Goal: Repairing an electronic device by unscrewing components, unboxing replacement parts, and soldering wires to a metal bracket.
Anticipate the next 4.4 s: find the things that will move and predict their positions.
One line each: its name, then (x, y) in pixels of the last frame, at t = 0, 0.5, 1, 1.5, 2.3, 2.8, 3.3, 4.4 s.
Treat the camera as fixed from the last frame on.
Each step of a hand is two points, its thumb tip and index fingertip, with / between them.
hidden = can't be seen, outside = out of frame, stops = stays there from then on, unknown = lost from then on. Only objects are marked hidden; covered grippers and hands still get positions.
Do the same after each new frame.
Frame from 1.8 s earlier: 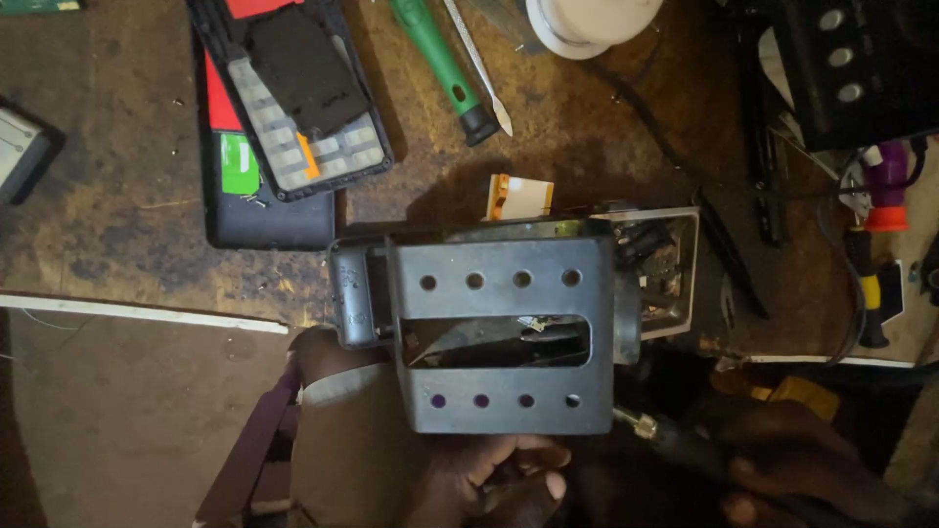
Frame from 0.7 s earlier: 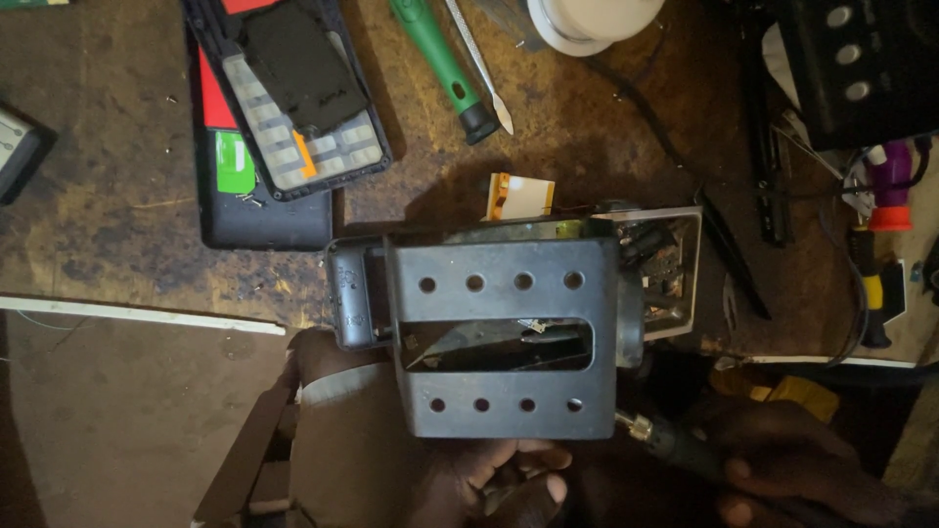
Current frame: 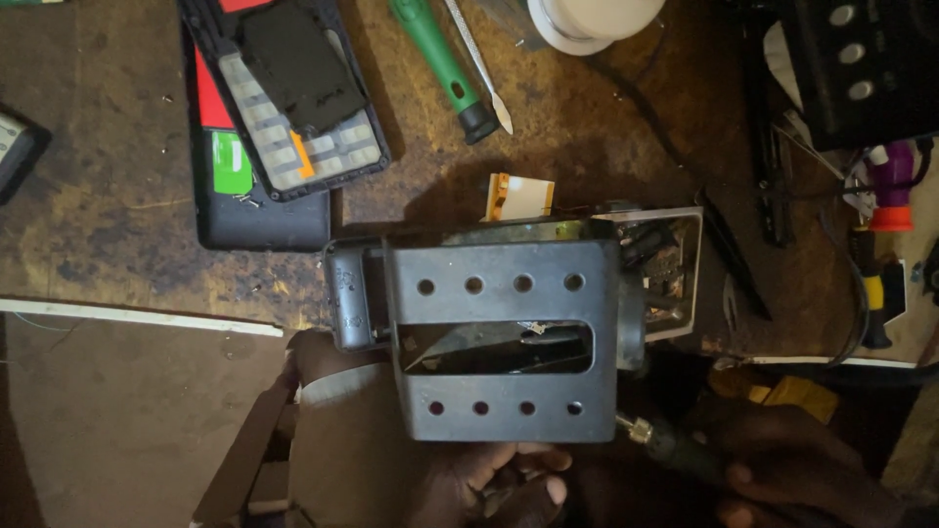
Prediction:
left hand: (560, 490)/(570, 444) (560, 491)/(567, 459) (560, 490)/(568, 444) (561, 488)/(568, 447) (561, 492)/(565, 454) (563, 493)/(565, 469) (562, 494)/(566, 452) (557, 497)/(566, 451)
right hand: (729, 515)/(730, 466) (729, 513)/(738, 470) (724, 509)/(733, 470) (734, 523)/(741, 473) (744, 510)/(723, 455) (744, 480)/(738, 507) (723, 513)/(736, 475) (732, 516)/(736, 475)

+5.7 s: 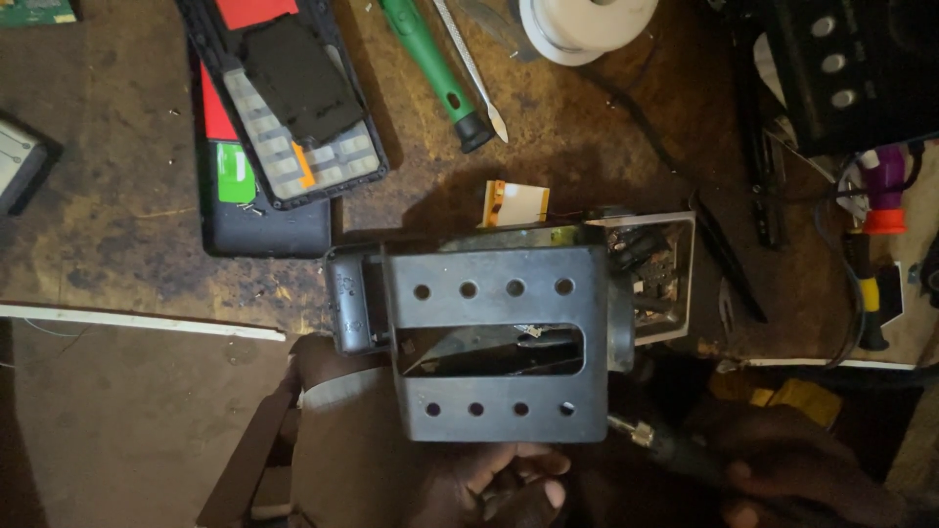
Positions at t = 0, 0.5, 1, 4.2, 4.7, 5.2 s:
orange taped cardboard box: hidden hidden hidden (829, 464) (753, 417) (769, 448)
right hand: (734, 522)/(738, 474) (743, 507)/(724, 460) (741, 510)/(740, 470) (788, 514)/(764, 498) (777, 465)/(764, 444) (740, 523)/(747, 524)

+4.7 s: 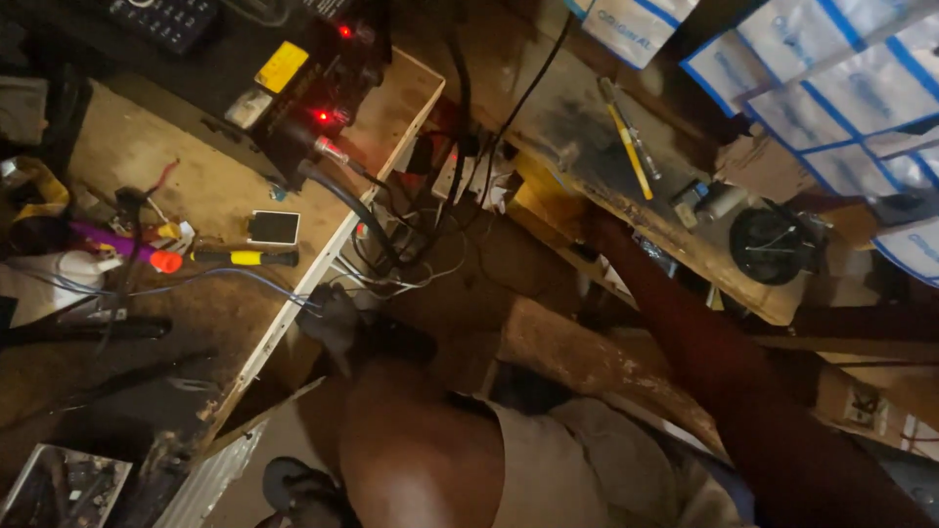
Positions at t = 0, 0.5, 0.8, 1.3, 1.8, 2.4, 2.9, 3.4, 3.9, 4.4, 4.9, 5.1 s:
orange taped cardboard box: (549, 198) (552, 214) (538, 240) (536, 214) (572, 259) outside outside outside outside outside outside outside
right hand: (591, 198)/(575, 197) (608, 264)/(609, 259) (599, 252)/(594, 269) (635, 236)/(629, 236) (743, 305)/(754, 333) outside outside outside outside outside outside outside

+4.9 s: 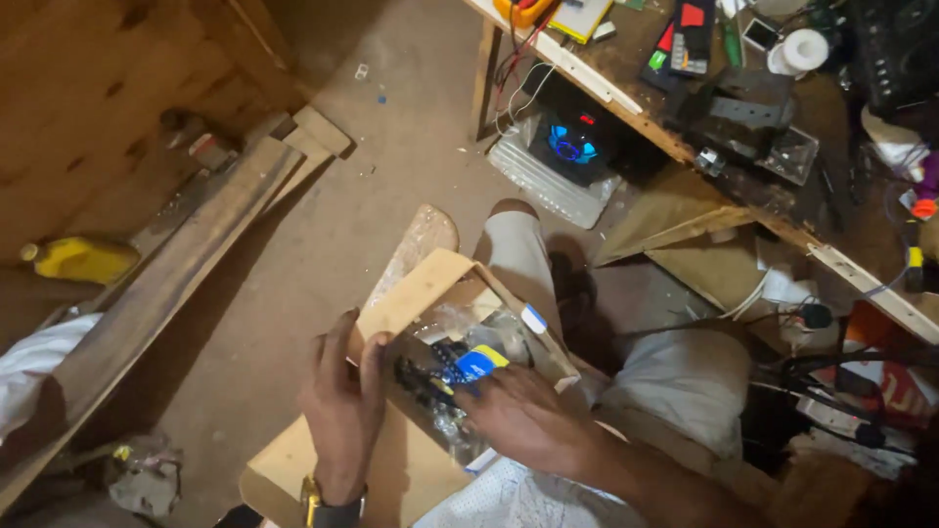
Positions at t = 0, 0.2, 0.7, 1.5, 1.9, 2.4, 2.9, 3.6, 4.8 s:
black strip of replacement parts: (428, 378) (428, 378) (456, 364) (494, 343) (491, 350) (480, 331) (480, 332) (550, 370) hidden
left hand: (378, 339)/(355, 315) (377, 349)/(352, 324) (453, 389)/(452, 355) (475, 368)/(479, 360) (486, 368)/(493, 355) (479, 361)/(491, 367) (471, 360)/(485, 354) (523, 396)/(522, 356) (441, 424)/(468, 390)
right hand: (468, 426)/(467, 403) (511, 414)/(481, 406) (517, 403)/(482, 391) (500, 367)/(504, 326) (511, 348)/(503, 338) (493, 377)/(478, 364) (496, 383)/(471, 365) (536, 321)/(527, 357) (566, 374)/(554, 349)

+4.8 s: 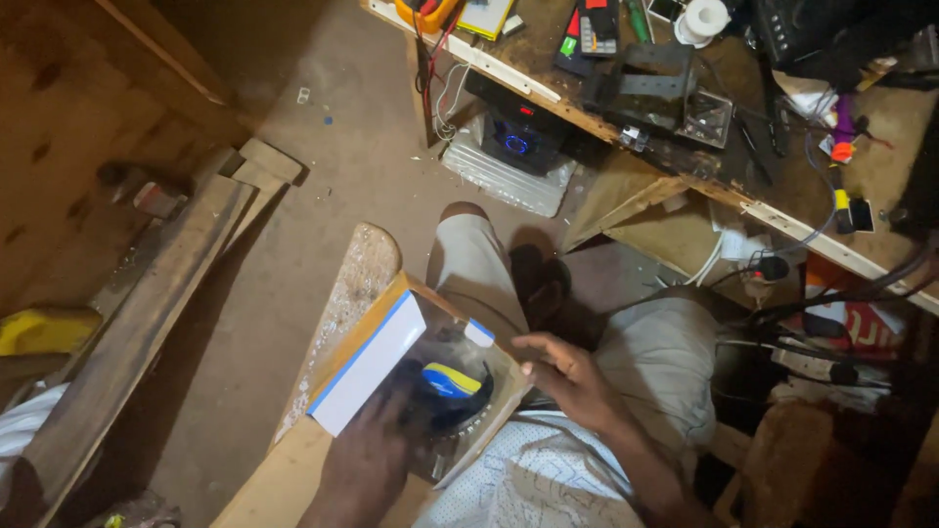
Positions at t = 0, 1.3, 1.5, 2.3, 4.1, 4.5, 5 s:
orange taped cardboard box: (418, 389) (387, 338) (385, 336) (427, 343) (833, 452) (864, 472) (773, 456)
left hand: (411, 438)/(432, 400) (263, 388)/(281, 359) (273, 396)/(291, 346) (349, 405)/(321, 383) unknown
right hand: (524, 368)/(512, 344) (477, 299)/(475, 278) (474, 296)/(473, 279) (544, 301)/(514, 267) outside (898, 513)/(857, 485) (775, 503)/(779, 499)

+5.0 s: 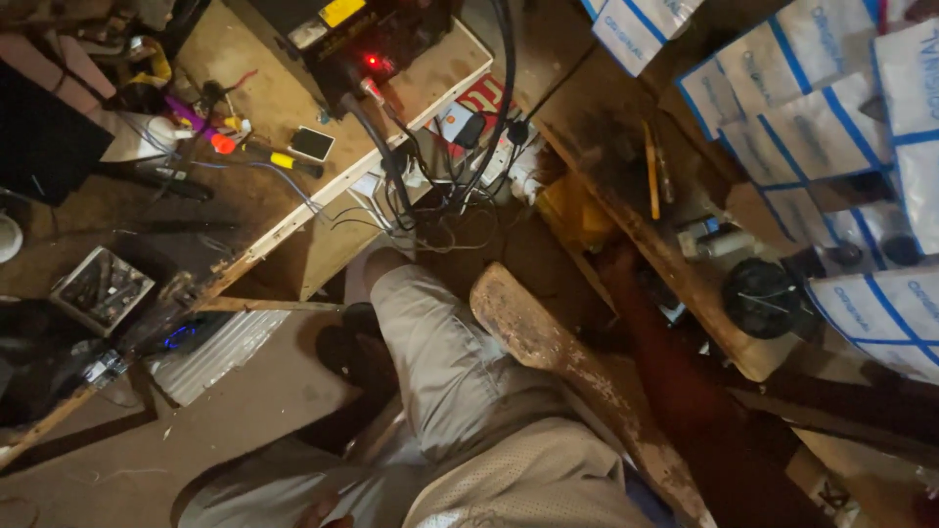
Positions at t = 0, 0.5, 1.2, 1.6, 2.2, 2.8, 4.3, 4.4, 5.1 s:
soldering iron: hidden hidden hidden hidden hidden hidden (517, 195) (495, 221) (428, 235)
orange taped cardboard box: (578, 213) (573, 185) stops
right hand: (612, 237)/(611, 228) (573, 257)/(563, 276) (552, 242)/(476, 242) (506, 263)/(497, 245) (517, 282)/(504, 288) (509, 154)/(509, 131) (556, 215)/(549, 181) (527, 241)/(520, 215) (585, 157)/(588, 153)

